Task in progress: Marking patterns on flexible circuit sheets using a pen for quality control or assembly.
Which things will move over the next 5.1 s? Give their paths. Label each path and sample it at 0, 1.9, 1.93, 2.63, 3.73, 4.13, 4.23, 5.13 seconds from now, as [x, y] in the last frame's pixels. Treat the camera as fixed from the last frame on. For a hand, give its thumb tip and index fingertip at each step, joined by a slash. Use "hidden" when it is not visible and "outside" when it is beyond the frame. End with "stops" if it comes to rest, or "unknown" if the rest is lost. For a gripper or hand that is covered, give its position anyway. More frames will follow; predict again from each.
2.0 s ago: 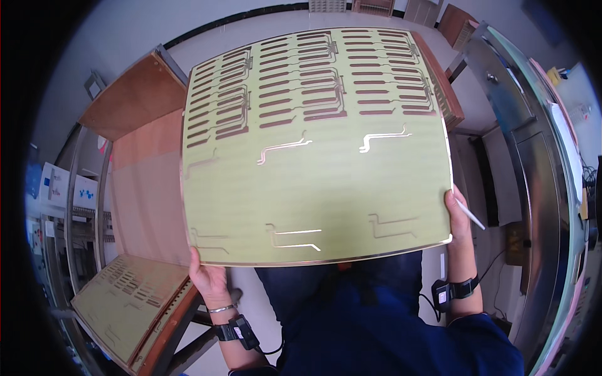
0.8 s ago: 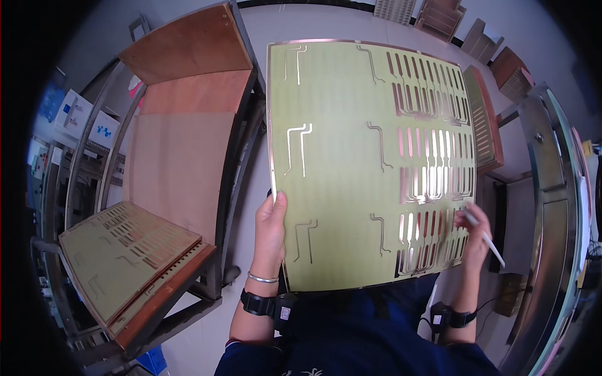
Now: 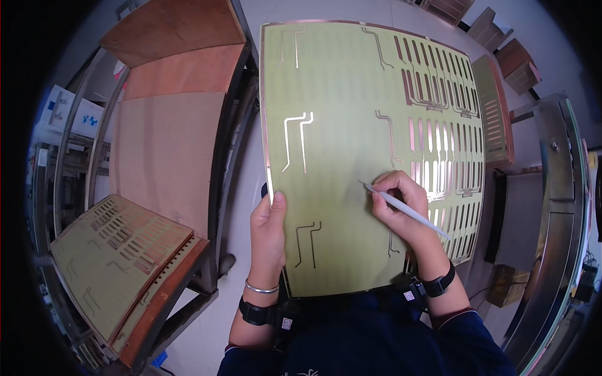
green circuit sheet with copper traces: [381, 150] [382, 171] [386, 173] [404, 189] [391, 134] [390, 139] [390, 135] [389, 147]
white pen-like tool: [406, 209] [490, 239] [491, 241] [491, 255] [499, 243] [498, 247] stops
left hand: [278, 193]/[295, 191] [262, 185]/[277, 177] [262, 184]/[275, 177] [241, 183]/[257, 175] [259, 190]/[287, 182] [240, 187]/[289, 177] unknown
right hand: [371, 194]/[380, 191] [489, 222]/[485, 214] [485, 224]/[480, 215] [482, 235]/[469, 219] [499, 214]/[490, 203] [495, 219]/[487, 209] stops

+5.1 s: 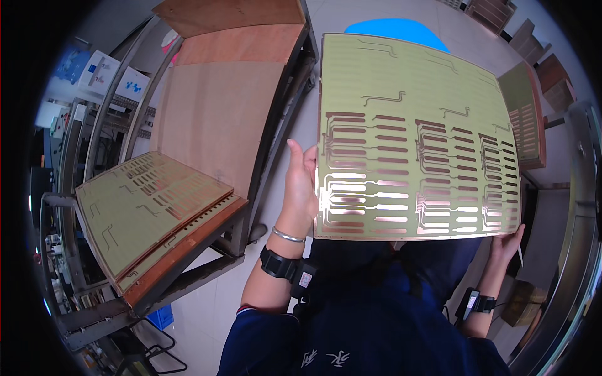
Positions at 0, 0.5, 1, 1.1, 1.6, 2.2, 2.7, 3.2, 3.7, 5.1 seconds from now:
green circuit sheet with copper traces: [427, 132] [427, 131] [429, 128] [428, 128] [430, 134] [451, 141] [446, 140] [423, 156] [421, 152] [401, 152]
white pen-like tool: [520, 254] [517, 257] [514, 260] [515, 261] [513, 263] [517, 266] [513, 262] [497, 265] [504, 229] [502, 177]
left hand: [290, 139]/[337, 140] [287, 159]/[320, 164] [282, 157]/[321, 166] [279, 158]/[318, 166] [280, 162]/[312, 173] [263, 153]/[285, 162] [278, 153]/[290, 159] [271, 178]/[282, 188] [272, 178]/[282, 190] [285, 127]/[294, 143]
right hand: [522, 224]/[515, 211] [519, 227]/[514, 213] [518, 231]/[514, 218] [519, 230]/[514, 217] [516, 231]/[510, 217] [517, 234]/[509, 224] [510, 238]/[505, 230] [489, 242]/[482, 247] [505, 205]/[494, 203] [489, 151]/[493, 153]

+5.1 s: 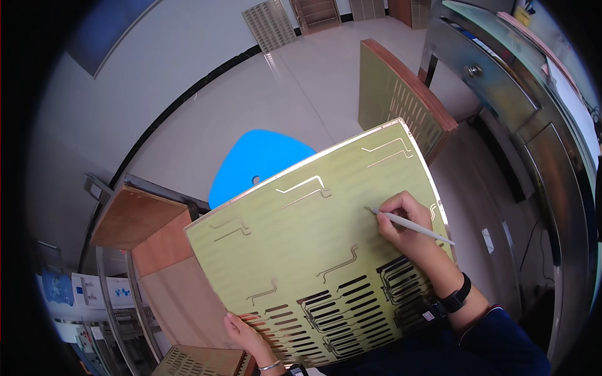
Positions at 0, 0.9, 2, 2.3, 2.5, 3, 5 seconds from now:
green circuit sheet with copper traces: [325, 254] [325, 254] [322, 269] [315, 271] [302, 288] [309, 282] [330, 243]
white pen-like tool: [412, 226] [411, 225] [472, 201] [477, 202] [486, 207] hidden [504, 252]
left hand: [227, 314]/[242, 318] [227, 315]/[242, 318] [235, 312]/[247, 310] [222, 318]/[232, 312] [206, 325]/[209, 316] [191, 323]/[182, 313] [249, 327]/[261, 322]
right hand: [379, 215]/[385, 212] [378, 211]/[386, 210] [445, 182]/[433, 186] [451, 180]/[438, 178] [465, 178]/[450, 168] [511, 132]/[496, 110] [485, 230]/[467, 225]

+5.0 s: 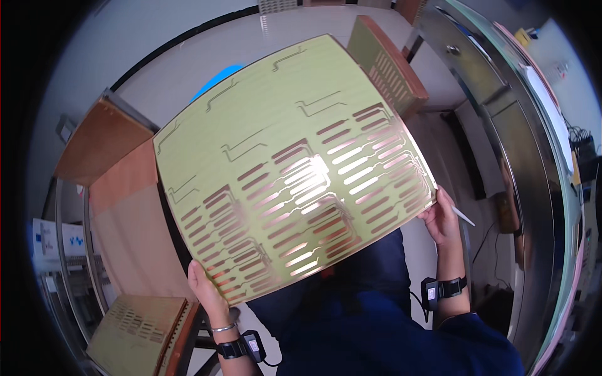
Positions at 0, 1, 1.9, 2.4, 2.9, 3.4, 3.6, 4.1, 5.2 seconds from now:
green circuit sheet with copper traces: [290, 169] [278, 176] [281, 188] [281, 187] [281, 187] [281, 188] [283, 186] [272, 190] [248, 176]
white pen-like tool: [461, 214] [440, 223] [429, 203] [369, 187] [361, 196] [362, 198] [364, 199] [378, 201] [440, 202]
left hand: [193, 260]/[207, 257] [198, 278]/[212, 278] [202, 283]/[217, 279] [201, 282]/[216, 277] [199, 281]/[213, 273] [200, 280]/[214, 273] [198, 271]/[212, 274] [176, 238]/[193, 232] [172, 259]/[187, 248]
right hand: [443, 189]/[425, 183] [416, 217]/[416, 225] [420, 176]/[417, 169] [335, 180]/[339, 175] [331, 187]/[335, 182] [329, 186]/[335, 180] [333, 185]/[338, 181] [357, 172]/[347, 164] [420, 177]/[416, 185]

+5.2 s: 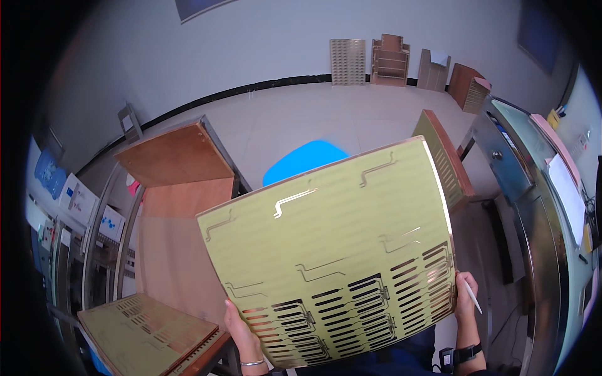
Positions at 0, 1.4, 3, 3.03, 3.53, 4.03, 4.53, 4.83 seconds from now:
green circuit sheet with copper traces: [337, 263] [121, 301] [141, 348] stops
green circuit sheet with copper traces: [440, 160] [440, 160] [428, 184] [427, 184] [426, 185] [422, 186] [429, 162] [459, 112]
white pen-like tool: [472, 296] hidden [447, 216] [447, 216] [448, 209] [438, 187] [478, 187] [556, 248]
left hand: [227, 300]/[243, 295] [179, 303]/[174, 298] [274, 268]/[285, 260] [274, 269]/[284, 260] [274, 269]/[286, 261] [276, 270]/[288, 263] [278, 266]/[289, 259] [278, 267]/[288, 258]
right hand: [460, 275]/[455, 281] [477, 220]/[474, 203] [454, 208]/[452, 199] [454, 208]/[453, 200] [452, 204]/[452, 196] [434, 186]/[438, 184] [462, 168]/[465, 172] [544, 201]/[538, 187]

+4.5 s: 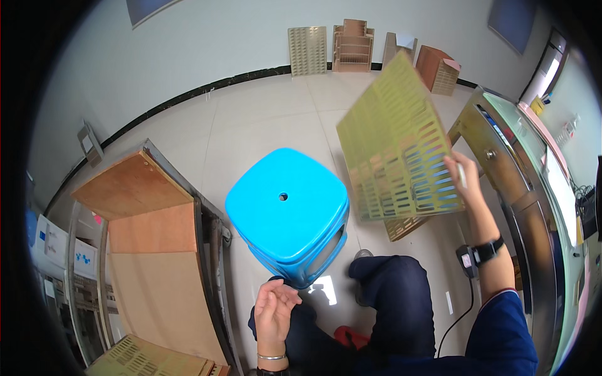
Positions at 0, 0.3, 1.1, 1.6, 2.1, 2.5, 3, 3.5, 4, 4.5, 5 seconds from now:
green circuit sheet with copper traces: [400, 150] [447, 104] [333, 274] [332, 281] [330, 284] [336, 269] [330, 287] [328, 276] [341, 301] [352, 308] [350, 302]
white pen-like tool: [462, 176] [549, 232] [470, 265] [471, 268] [471, 267] [470, 268] [471, 269] [464, 272] [478, 311] [523, 347] [566, 284]
left hand: [268, 294]/[279, 283] [269, 293]/[277, 281] [244, 343]/[254, 341] [251, 343]/[259, 346] [245, 343]/[253, 339] [225, 355]/[229, 346] [245, 342]/[251, 337] [242, 351]/[254, 347] [241, 374]/[250, 370] outside/[249, 370] outside/[233, 371]
right hand: [445, 159]/[447, 162] [536, 190]/[527, 176] [452, 257]/[441, 252] [450, 259]/[440, 258] [451, 259]/[441, 259] [450, 259]/[440, 259] [450, 259]/[440, 260] [447, 262]/[440, 263] [473, 299]/[474, 288] [523, 338]/[526, 325] [576, 263]/[577, 248]

